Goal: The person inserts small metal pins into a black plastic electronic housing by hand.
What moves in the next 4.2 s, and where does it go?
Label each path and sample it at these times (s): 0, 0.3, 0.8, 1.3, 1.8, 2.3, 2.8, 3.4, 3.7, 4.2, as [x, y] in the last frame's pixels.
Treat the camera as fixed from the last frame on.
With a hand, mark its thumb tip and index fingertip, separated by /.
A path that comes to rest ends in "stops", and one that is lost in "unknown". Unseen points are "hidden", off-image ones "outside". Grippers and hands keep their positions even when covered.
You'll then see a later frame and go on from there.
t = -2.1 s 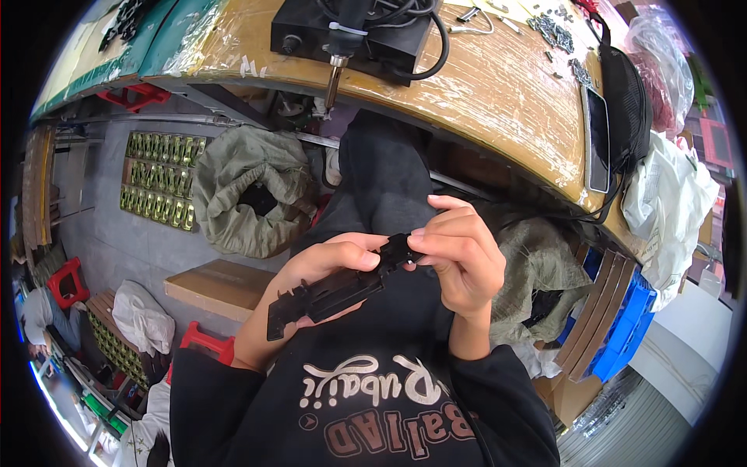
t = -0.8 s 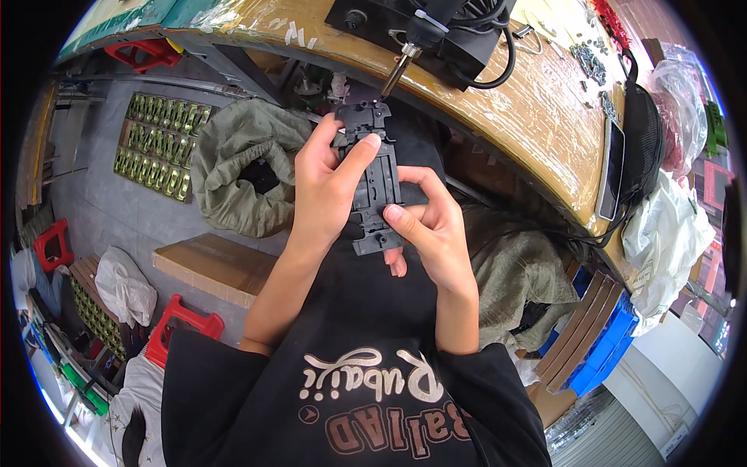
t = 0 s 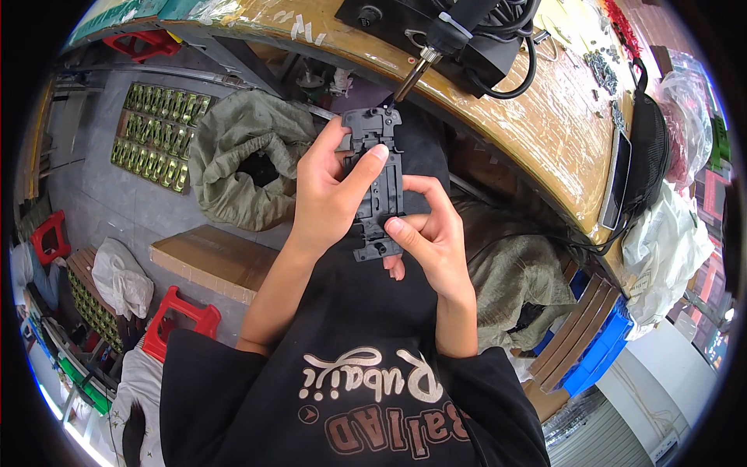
black plastic housing: [376, 184] [373, 181] [375, 176] [394, 196] [540, 316] hidden hidden hidden hidden hidden
black plastic housing: hidden hidden hidden hidden hidden hidden hidden outside outside [428, 209]
small metal pin: [598, 114] [598, 114] [598, 114] [598, 114] [598, 114] [598, 114] [598, 114] [592, 111] [596, 145] [537, 275]
left hand: [380, 150]/[378, 126] [377, 145]/[375, 122] [378, 136]/[375, 119] [396, 172]/[390, 150] [321, 176]/[324, 169] [195, 13]/[203, 8] outside outside outside [453, 229]/[439, 181]
right hand: [389, 222]/[394, 188] [386, 216]/[391, 183] [387, 211]/[395, 178] [406, 226]/[412, 201] [538, 315]/[536, 322] [573, 314]/[573, 311] [591, 109]/[599, 107] [587, 115]/[591, 114] [589, 149]/[594, 142] [523, 270]/[554, 253]

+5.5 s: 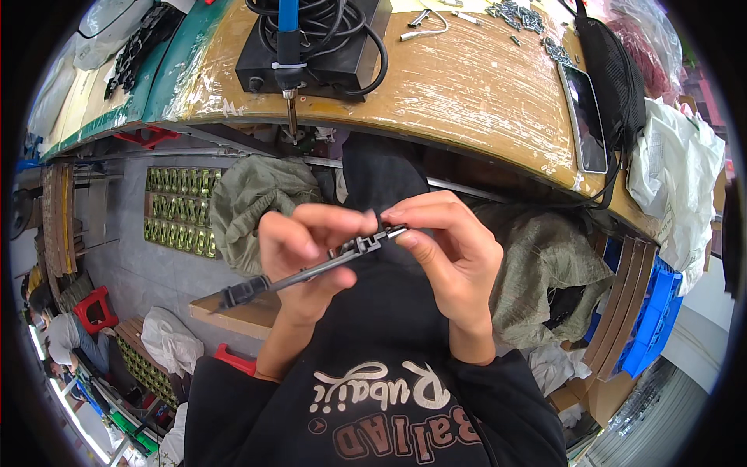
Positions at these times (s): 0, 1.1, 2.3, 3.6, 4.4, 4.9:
black plastic housing: [313, 269] [318, 212] [312, 202] [317, 201] [572, 305] hidden
left hand: [348, 273]/[308, 235] [319, 179]/[311, 169] [316, 170]/[306, 157] [321, 171]/[311, 157] [280, 205]/[281, 199] [413, 259]/[416, 254]
right hand: [395, 239]/[398, 220] [342, 220]/[342, 217] [327, 229]/[336, 207] [337, 231]/[340, 209] [567, 313]/[571, 312] [530, 325]/[544, 333]

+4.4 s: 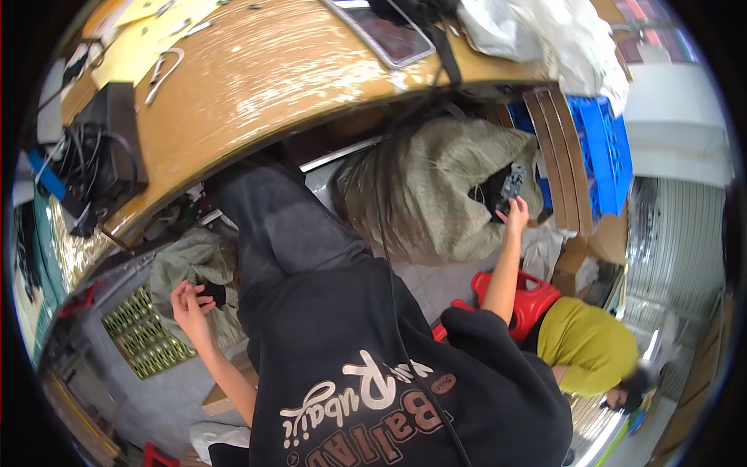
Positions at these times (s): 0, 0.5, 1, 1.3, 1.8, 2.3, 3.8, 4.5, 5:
bunch of black plastic housings: hidden hidden hidden hidden hidden hidden [203, 300] [91, 365] [70, 203]
left hand: [188, 285]/[188, 279] [302, 261]/[304, 254] [330, 280]/[333, 272] [233, 333]/[234, 328] [253, 323]/[258, 322] [230, 307]/[232, 308] [203, 312]/[193, 305] [87, 356]/[81, 348] [51, 214]/[51, 228]
right hand: [512, 199]/[516, 196] [483, 231]/[503, 229] [519, 240]/[523, 237] [495, 157]/[500, 148] [363, 96]/[363, 83] [279, 76]/[275, 59] [306, 48]/[302, 38] [280, 72]/[266, 66] [262, 86]/[252, 80]

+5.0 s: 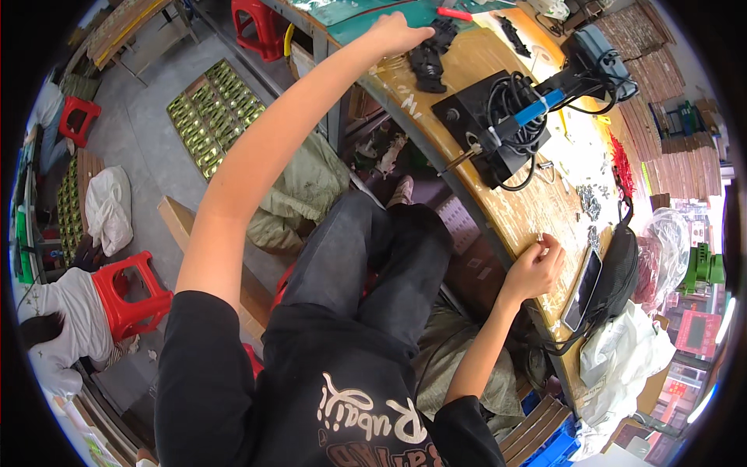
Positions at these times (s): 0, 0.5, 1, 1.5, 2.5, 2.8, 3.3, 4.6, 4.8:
green woven sack: [298, 196] [288, 183] [292, 187] [294, 194] [294, 202] [292, 202] [296, 207] stops
left hand: [426, 31]/[400, 23] [279, 203]/[277, 200] [282, 180]/[279, 180] [293, 217]/[291, 214] [283, 195]/[274, 174] [285, 190]/[276, 171] [289, 204]/[281, 189] [281, 224]/[281, 206] [280, 214]/[277, 199]
right hand: [543, 249]/[545, 240] [456, 244]/[453, 238] [285, 218]/[285, 210] [310, 153]/[313, 152] [295, 158]/[308, 149] [292, 158]/[304, 149] [290, 160]/[303, 148] [291, 168]/[302, 153] [292, 169]/[303, 155]

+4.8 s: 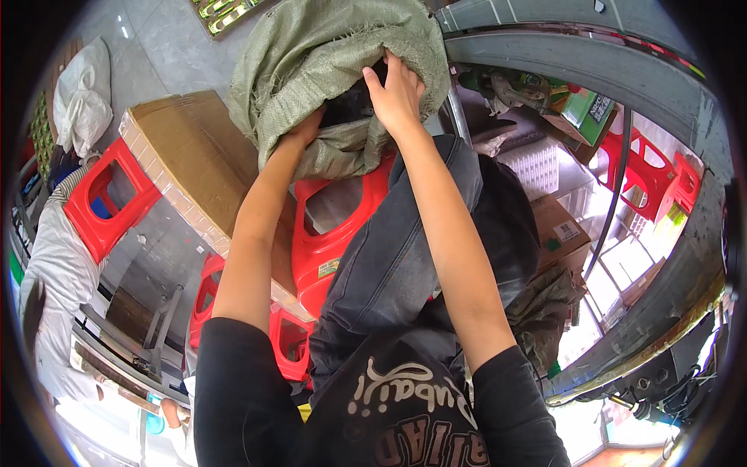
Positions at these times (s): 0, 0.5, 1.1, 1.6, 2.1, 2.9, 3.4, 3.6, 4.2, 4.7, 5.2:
green woven sack: [338, 82] [338, 79] [341, 70] [343, 63] [343, 63] [343, 63] [343, 63] [343, 63] [351, 64] [342, 79] [341, 99]
bunch of black plastic housings: hidden hidden [340, 142] [329, 135] [325, 132] hidden hidden hidden hidden hidden hidden
left hand: [321, 111]/[319, 87] [278, 79]/[272, 66] [322, 156]/[322, 153] [302, 163]/[296, 161] [307, 141]/[304, 137] unknown
right hand: [366, 70]/[391, 48] [372, 80]/[392, 59] [374, 107]/[397, 82] [460, 67]/[441, 57] [436, 118]/[447, 91] [443, 310]/[432, 289] [454, 325]/[450, 306] [449, 325]/[442, 306] [353, 109]/[349, 103] [305, 70]/[313, 53] [288, 102]/[291, 75]

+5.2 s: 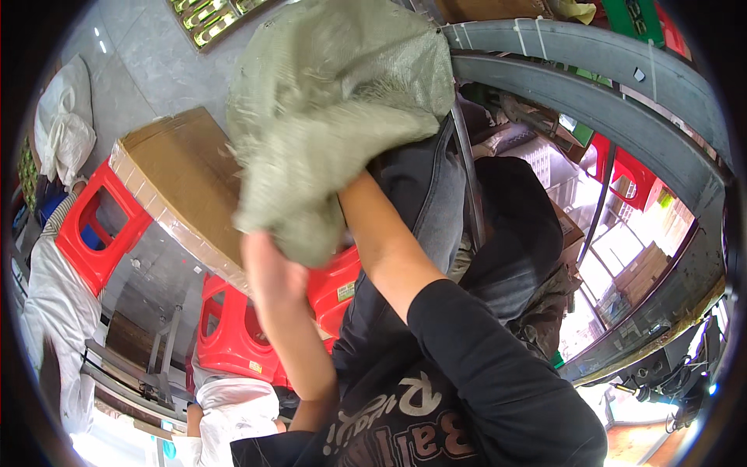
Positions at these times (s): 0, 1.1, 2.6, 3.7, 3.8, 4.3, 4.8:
green woven sack: [336, 111] [340, 107] [345, 70] [349, 57] [349, 60] [341, 77] [355, 79]
bunch of black plastic housings: hidden hidden [350, 191] hidden [727, 239] hidden hidden
left hand: [249, 201]/[261, 175] [240, 141]/[240, 142] [216, 187]/[199, 167] [254, 151]/[234, 133] [265, 145]/[241, 125] [214, 81]/[221, 80] [290, 75]/[285, 61]
right hand: [295, 126]/[296, 95] [302, 167]/[291, 141] [362, 219]/[352, 218] unknown

